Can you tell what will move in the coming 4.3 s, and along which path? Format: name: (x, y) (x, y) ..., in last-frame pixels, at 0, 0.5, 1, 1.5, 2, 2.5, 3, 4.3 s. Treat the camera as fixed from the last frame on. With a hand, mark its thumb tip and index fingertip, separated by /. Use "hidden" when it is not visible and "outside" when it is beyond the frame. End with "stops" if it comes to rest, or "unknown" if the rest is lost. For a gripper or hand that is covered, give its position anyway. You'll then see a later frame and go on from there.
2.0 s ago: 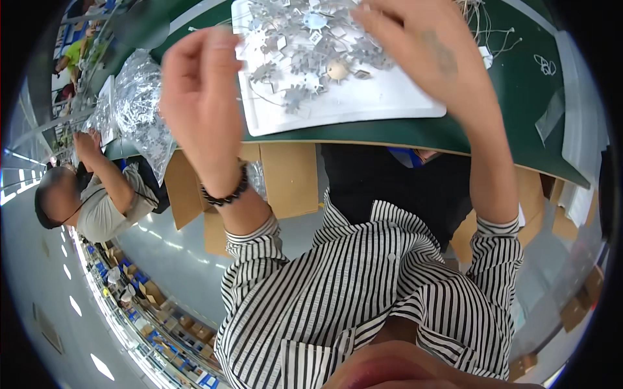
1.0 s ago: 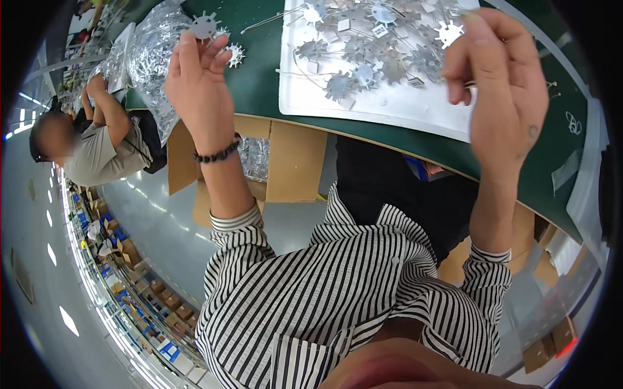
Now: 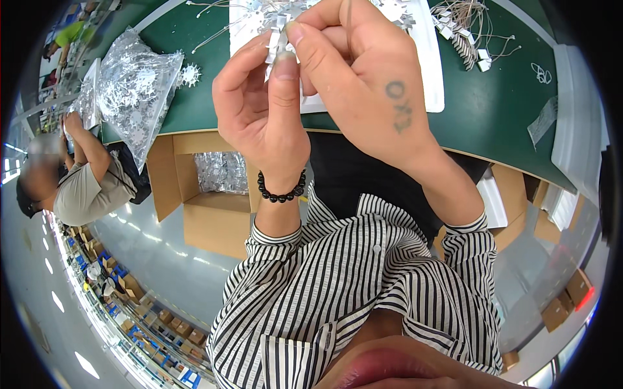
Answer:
silver star-shaped metal plate: (278, 51) (309, 58) (335, 67) hidden hidden hidden hidden hidden
silver star-shaped metal plate: (190, 74) (190, 74) (190, 74) (190, 74) (190, 74) (205, 74) (209, 78) (338, 52)
wire with white connector: (284, 27) (312, 45) (345, 50) hidden hidden hidden hidden hidden
wire with white connector: hidden hidden hidden hidden (456, 35) (441, 31) (261, 86) (333, 77)
left hand: (288, 67)/(259, 48) (314, 79)/(287, 49) (328, 70)/(324, 46) (285, 0)/outside (196, 78)/(185, 75) (216, 75)/(202, 72) (206, 109)/(195, 50) (316, 69)/(302, 35)
right hand: (291, 34)/(298, 36) (324, 31)/(310, 0) (342, 61)/(321, 52) (392, 41)/(381, 13) (457, 39)/(443, 18) (457, 47)/(444, 29) (292, 107)/(284, 98) (331, 97)/(322, 62)

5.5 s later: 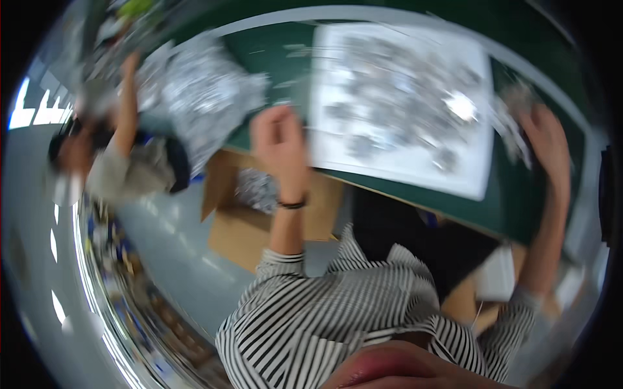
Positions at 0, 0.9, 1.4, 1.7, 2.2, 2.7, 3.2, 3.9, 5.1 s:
silver star-shaped metal plate: (279, 104) (279, 104) (273, 113) (281, 101) (244, 116) (495, 132) (501, 130) (482, 85) (499, 110)
bunch of wires with white connectors: (513, 119) (513, 119) (513, 119) (513, 119) (513, 119) (504, 78) (517, 107) (514, 97) (516, 107)
left hand: (292, 120)/(289, 111) (279, 117)/(272, 109) (283, 115)/(270, 106) (293, 105)/(269, 98) (261, 112)/(258, 106) (500, 151)/(500, 132) (517, 138)/(514, 132) (496, 93)/(492, 85) (515, 122)/(510, 108)
right hand: (519, 113)/(530, 129) (562, 105)/(557, 87) (551, 126)/(550, 115) (541, 130)/(534, 130) (549, 115)/(539, 116) (519, 89)/(503, 81) (540, 116)/(537, 105) (531, 120)/(530, 104) (519, 141)/(518, 109)

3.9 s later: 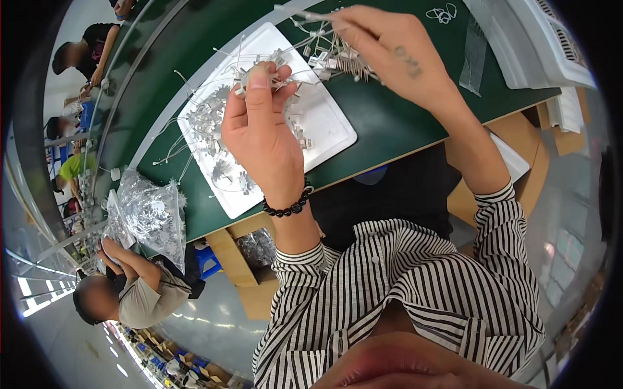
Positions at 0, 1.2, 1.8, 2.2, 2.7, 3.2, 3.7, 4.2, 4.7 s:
silver star-shaped metal plate: (255, 78) (273, 84) (257, 94) (281, 106) (319, 90) (299, 97) (267, 101) (252, 105) (255, 119)
bunch of wires with white connectors: (326, 34) (323, 44) (315, 53) (319, 54) (318, 55) (327, 62) (327, 62) (293, 64) (293, 64)
left hand: (261, 75)/(266, 66) (281, 81)/(284, 68) (252, 94)/(271, 76) (286, 104)/(289, 91) (334, 96)/(325, 81) (305, 98)/(305, 82) (274, 98)/(276, 86) (250, 107)/(250, 90) (266, 95)/(256, 83)
right hand: (340, 39)/(332, 26) (338, 71)/(302, 54) (333, 64)/(315, 32) (324, 57)/(314, 41) (321, 64)/(303, 36) (323, 71)/(297, 35) (306, 62)/(292, 50) (287, 81)/(276, 69) (286, 64)/(275, 56)

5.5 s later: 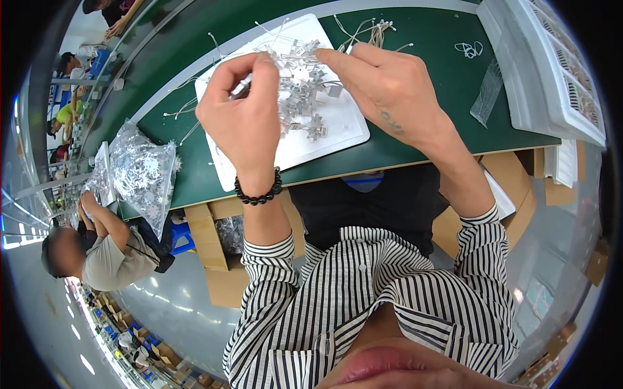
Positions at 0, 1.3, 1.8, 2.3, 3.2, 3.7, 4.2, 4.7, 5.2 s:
silver star-shaped metal plate: (240, 88) (213, 101) (218, 116) (236, 125) (241, 121) (215, 128) (205, 120) (244, 116) (216, 134)
bunch of wires with white connectors: (333, 53) hidden hidden hidden (297, 73) (248, 122) (245, 113) (293, 128) (256, 122)
left hand: (270, 62)/(268, 62) (220, 81)/(217, 81) (222, 93)/(214, 94) (246, 104)/(237, 103) (214, 113)/(230, 91) (191, 130)/(205, 93) (205, 128)/(204, 101) (252, 118)/(247, 92) (207, 137)/(214, 100)
right hand: (348, 66)/(327, 51) (392, 22)/(384, 15) (358, 14)/(360, 1) outside (296, 77)/(297, 65) (237, 142)/(242, 140) (243, 134)/(250, 137) (275, 116)/(273, 124) (242, 143)/(246, 154)

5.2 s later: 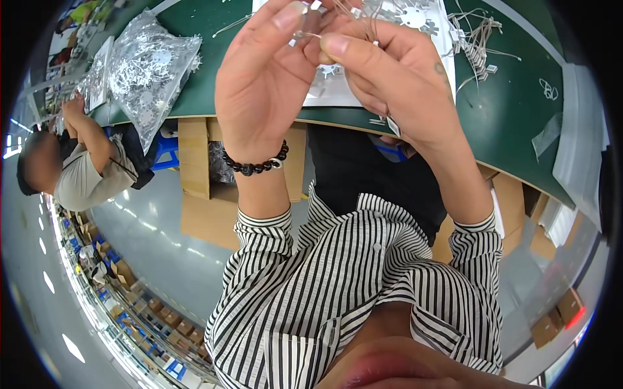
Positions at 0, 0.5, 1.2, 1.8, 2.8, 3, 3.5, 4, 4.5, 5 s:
silver star-shaped metal plate: hidden hidden hidden hidden hidden hidden (192, 66) (206, 54) (221, 43) (245, 13)
bunch of wires with white connectors: (368, 34) hidden hidden (441, 19) (453, 23) (452, 11) (457, 21) (465, 31) (472, 38) (457, 19)
left hand: (293, 19)/outside (304, 13)/outside outside outside (140, 101)/(144, 106) (184, 74)/(172, 76) (144, 68)/(140, 67) (214, 48)/(202, 40) (231, 41)/(215, 31) (204, 14)/outside
right hand: (336, 51)/(328, 67) (322, 45)/(315, 45) (459, 2)/outside (415, 37)/(409, 30) (457, 1)/outside (451, 3)/(439, 0) (455, 10)/outside (472, 14)/(457, 11) (475, 15)/(462, 11) (423, 4)/(421, 4)

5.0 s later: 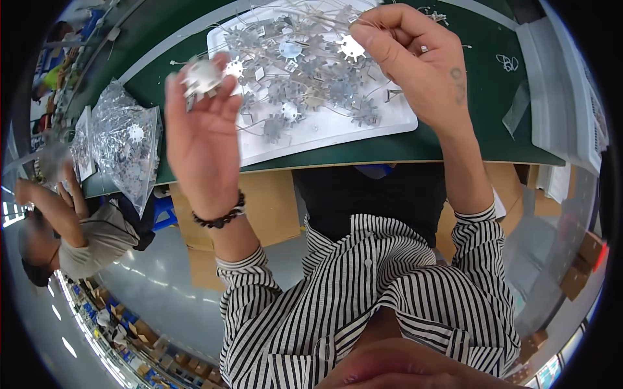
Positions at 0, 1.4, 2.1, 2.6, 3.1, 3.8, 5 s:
silver star-shaped metal plate: (202, 78) (276, 44) (247, 47) (273, 29) (323, 60) (327, 60) hidden
silver star-shaped metal plate: (166, 110) (166, 110) hidden hidden hidden hidden (241, 73)
bunch of wires with white connectors: (394, 31) (395, 27) (386, 51) (410, 37) (401, 41) (412, 61) (396, 70)
left hand: (165, 92)/(188, 65) (248, 52)/(268, 34) (232, 30)/(251, 13) (238, 6)/outside outside outside (213, 92)/(227, 71)
right hand: (358, 29)/(357, 28) (347, 36)/(353, 50) (358, 27)/(357, 35) (377, 20)/(372, 31) (366, 30)/(353, 29) (427, 21)/(411, 14) (356, 61)/(346, 44)

